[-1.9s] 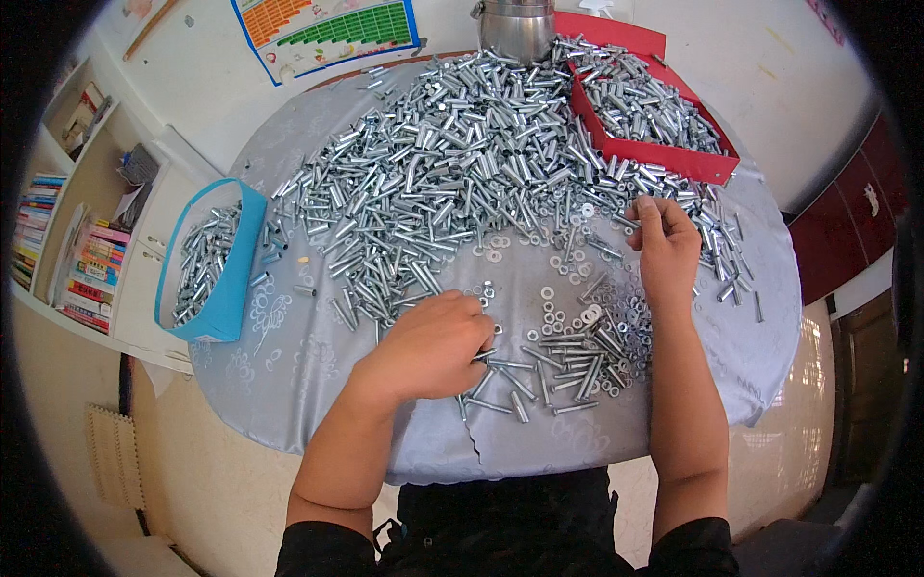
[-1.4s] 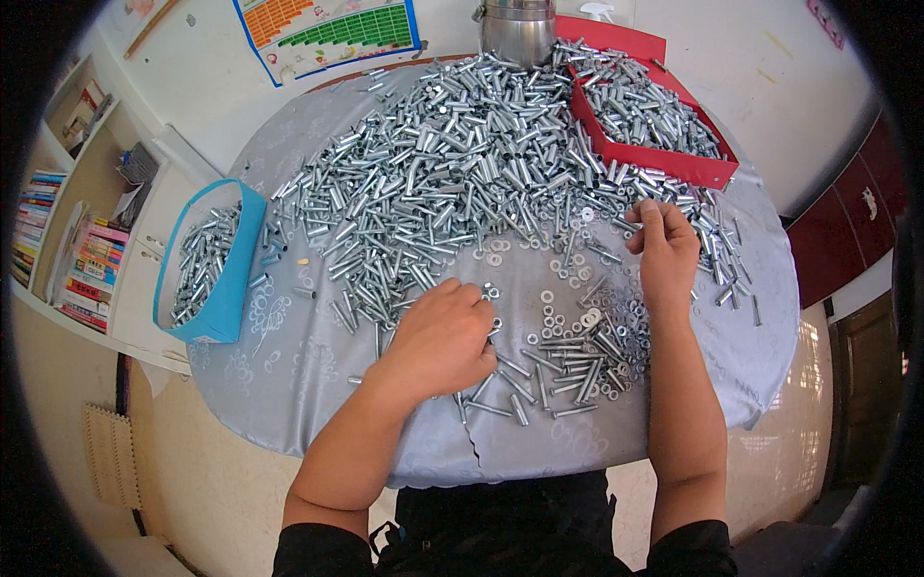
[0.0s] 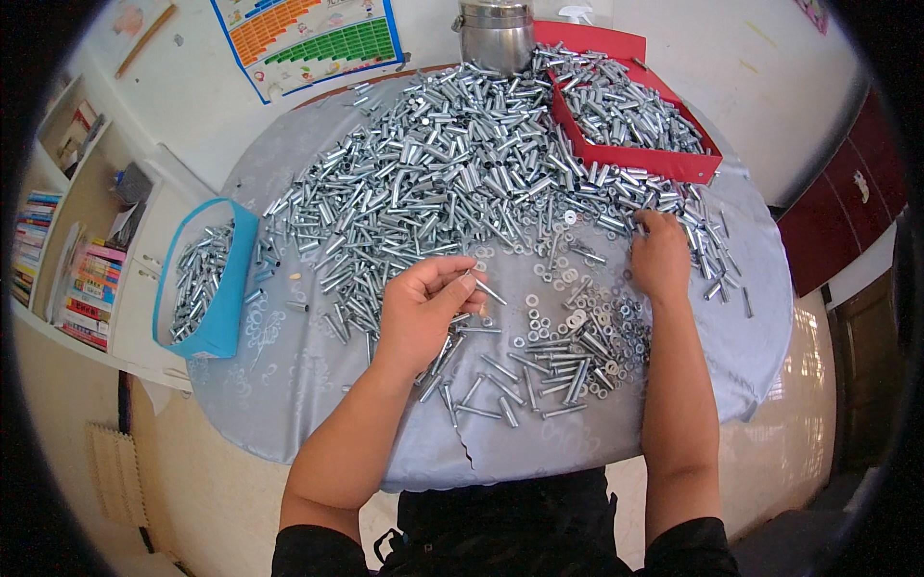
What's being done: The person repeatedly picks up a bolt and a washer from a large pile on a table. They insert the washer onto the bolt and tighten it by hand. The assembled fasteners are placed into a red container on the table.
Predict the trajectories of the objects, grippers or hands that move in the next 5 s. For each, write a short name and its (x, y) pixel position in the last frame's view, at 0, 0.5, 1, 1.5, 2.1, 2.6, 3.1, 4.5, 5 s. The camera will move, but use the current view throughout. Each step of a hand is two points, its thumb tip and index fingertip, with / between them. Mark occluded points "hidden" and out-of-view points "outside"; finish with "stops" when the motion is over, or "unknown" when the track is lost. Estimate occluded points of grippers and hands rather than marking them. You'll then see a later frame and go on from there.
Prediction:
steel sleeve tube: hidden hidden (546, 260) (519, 285) (509, 280) (503, 281) (493, 275) (502, 284) (503, 285)
left hand: (468, 279)/(474, 265) (469, 281)/(474, 266) (456, 273)/(464, 259) (461, 275)/(465, 260) (467, 277)/(471, 265) (479, 286)/(485, 272) (473, 282)/(476, 268) (481, 289)/(489, 276) (486, 293)/(493, 277)
right hand: (635, 236)/(636, 220) (559, 259)/(554, 241) (556, 253)/(545, 249) (526, 298)/(517, 275) (532, 289)/(525, 268) (533, 282)/(531, 270) (543, 302)/(540, 294) (536, 277)/(530, 281) (530, 287)/(521, 276)

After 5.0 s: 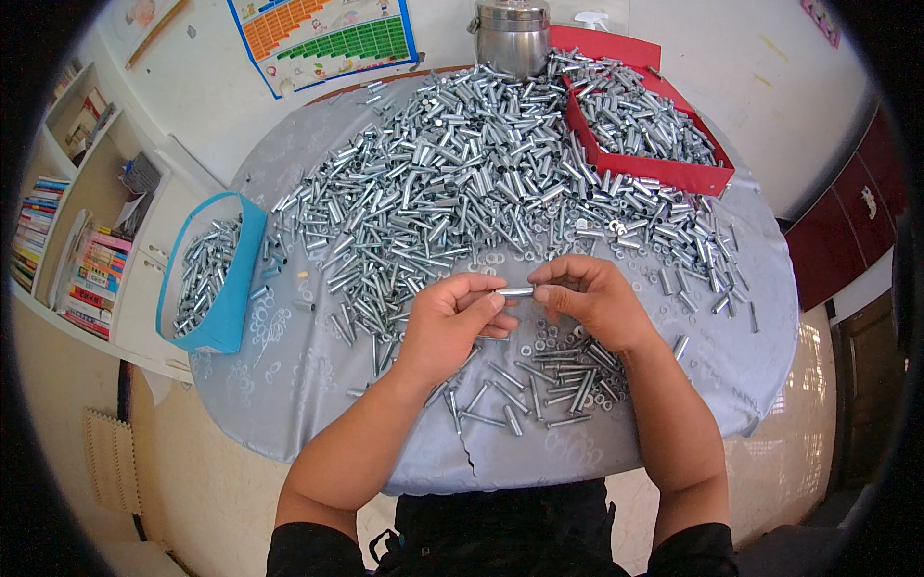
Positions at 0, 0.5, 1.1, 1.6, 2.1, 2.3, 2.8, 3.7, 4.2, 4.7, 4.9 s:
steel bolt: (508, 291) (497, 276) (492, 270) (495, 271) (497, 273) (497, 273) (506, 279) (510, 286) (504, 280) (508, 282) (511, 283)
steel sleeve tube: (514, 291) (502, 275) (495, 269) (496, 269) (498, 271) (499, 272) (508, 279) (515, 284) (507, 278) (510, 282) (513, 283)
small steel washer: hidden hidden hidden hidden hidden hidden (551, 273) (533, 283) (521, 276) (526, 280) (528, 282)
left hand: (497, 299)/(504, 283) (484, 286)/(491, 272) (475, 278)/(483, 266) (477, 278)/(485, 266) unknown
right hand: (541, 295)/(533, 283) (550, 313)/(543, 304) (550, 326)/(546, 315) (583, 269)/(580, 262) (583, 286)/(580, 282) (583, 282)/(582, 276) (560, 278)/(561, 272) (544, 289)/(545, 281) (552, 312)/(545, 299) (552, 292)/(555, 283) (548, 287)/(551, 277)

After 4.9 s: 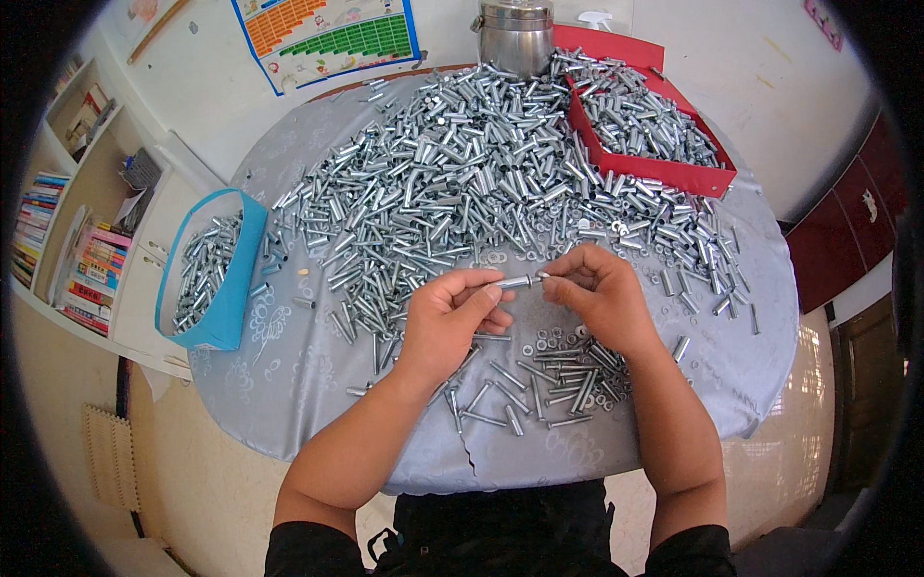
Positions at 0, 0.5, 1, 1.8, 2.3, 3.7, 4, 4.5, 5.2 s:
right hand: (550, 287)/(553, 276) (544, 293)/(542, 277) (547, 276)/(546, 287) (541, 291)/(544, 304) (537, 298)/(543, 301) (542, 290)/(545, 301) (541, 291)/(544, 299) (538, 293)/(542, 306) (544, 289)/(553, 300)

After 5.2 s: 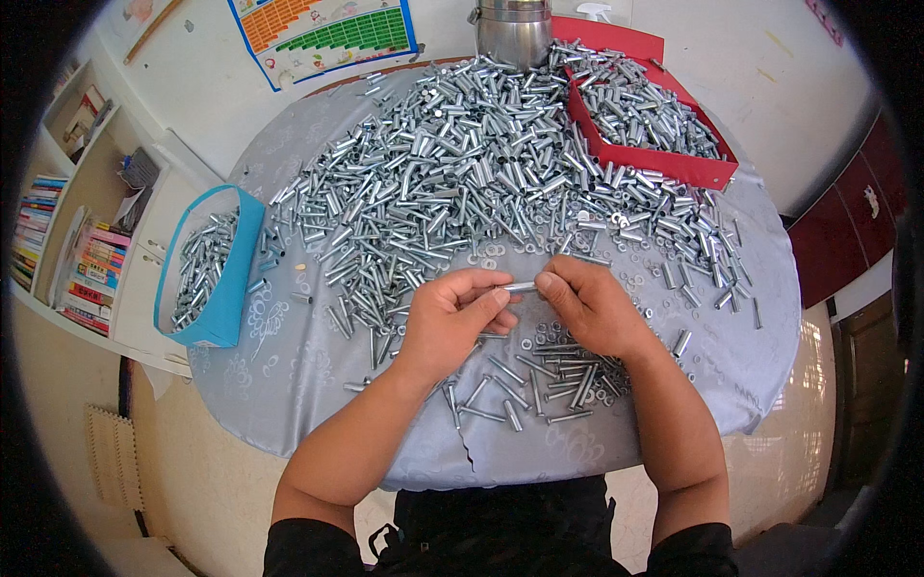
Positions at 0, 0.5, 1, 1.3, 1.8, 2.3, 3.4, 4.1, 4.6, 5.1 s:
steel sleeve tube: hidden hidden hidden hidden hidden hidden hidden (541, 266) (533, 272) (517, 288)
left hand: (502, 294)/(509, 278) (506, 303)/(516, 284) (500, 295)/(507, 279) (479, 279)/(481, 256) (464, 269)/(470, 251) (488, 314)/(486, 303) (497, 300)/(492, 295) (486, 289)/(495, 275) (489, 294)/(502, 277) (504, 311)/(513, 266)
right hand: (543, 282)/(552, 293) (545, 279)/(553, 304) (538, 283)/(532, 283) (548, 290)/(545, 290) (624, 211)/(604, 204) (603, 223)/(591, 229) (595, 247)/(592, 234) (557, 279)/(554, 262) (550, 284)/(548, 272) (544, 291)/(543, 280)

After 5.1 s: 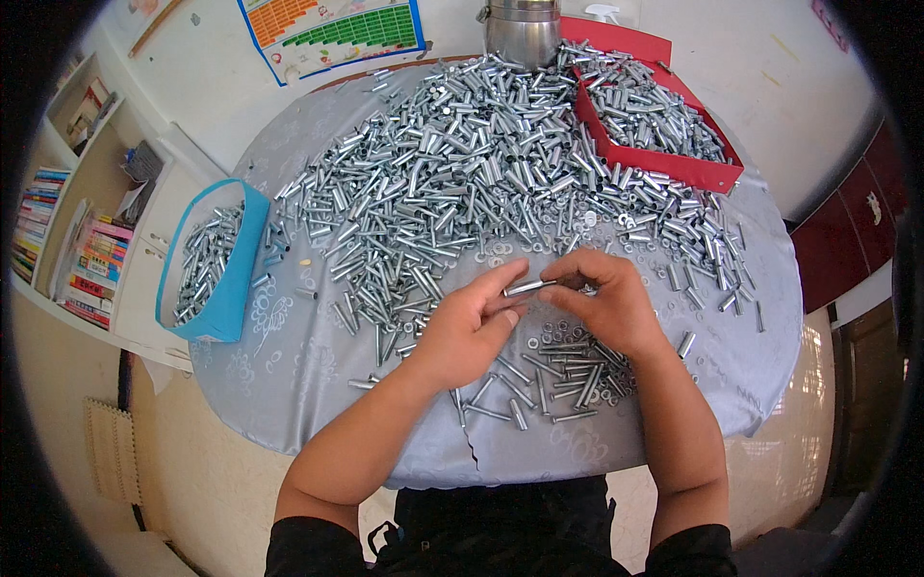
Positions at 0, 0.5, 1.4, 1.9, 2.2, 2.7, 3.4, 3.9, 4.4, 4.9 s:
steel bolt: (523, 288) (506, 264) (511, 270) (513, 271) stops
steel sleeve tube: (524, 287) (505, 264) (511, 270) (514, 271) stops
left hand: (511, 309)/(520, 264) (488, 276)/(496, 257) (493, 279)/(502, 262) (497, 282)/(503, 265) (498, 284)/(507, 267) (494, 281)/(502, 262) (495, 280)/(504, 263) (496, 282)/(505, 265) stops
right hand: (551, 290)/(551, 280) (586, 253)/(587, 245) (563, 274)/(566, 264) (544, 281)/(547, 270) (546, 283)/(545, 264) (595, 262)/(594, 254) (603, 289)/(596, 278) (594, 281)/(595, 273) (558, 271)/(558, 266) (550, 280)/(546, 269)

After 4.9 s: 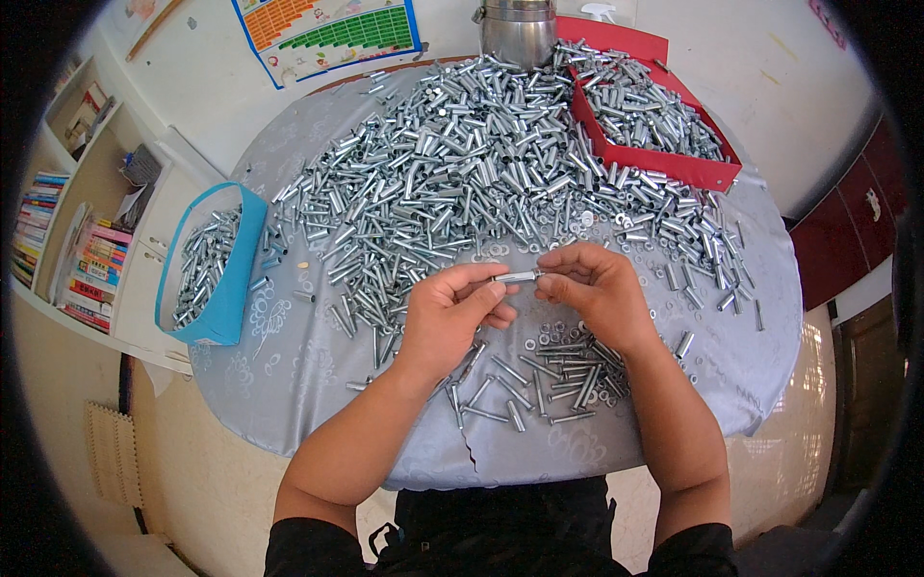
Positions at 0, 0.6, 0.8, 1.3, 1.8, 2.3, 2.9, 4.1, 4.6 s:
steel bolt: (514, 277) (505, 267) (507, 268) (510, 271) (514, 277) (516, 279) (521, 290) (517, 292) (513, 297)
steel sleeve tube: (515, 277) (505, 267) (507, 268) (510, 271) (514, 277) (516, 279) (521, 290) (517, 292) (513, 297)
small steel washer: (537, 276) (523, 265) (525, 266) (529, 268) (534, 276) (536, 277) (541, 289) (538, 290) (533, 297)
small steel nut: hidden hidden hidden (544, 264) (541, 274) (543, 276) (549, 288) (544, 289) (540, 297)
left hand: (497, 287)/(507, 269) (485, 277)/(493, 259) (487, 279)/(495, 261) (491, 281)/(498, 264) (494, 287)/(505, 269) (495, 289)/(504, 272) (500, 296)/(511, 282) (497, 303)/(508, 287) (495, 307)/(505, 289)
right hand: (546, 282)/(543, 270) (559, 328)/(549, 316) (558, 333)/(549, 322) (551, 275)/(555, 267) (546, 282)/(542, 272) (546, 287)/(543, 272) (549, 304)/(546, 285) (551, 297)/(551, 284) (545, 305)/(547, 290)

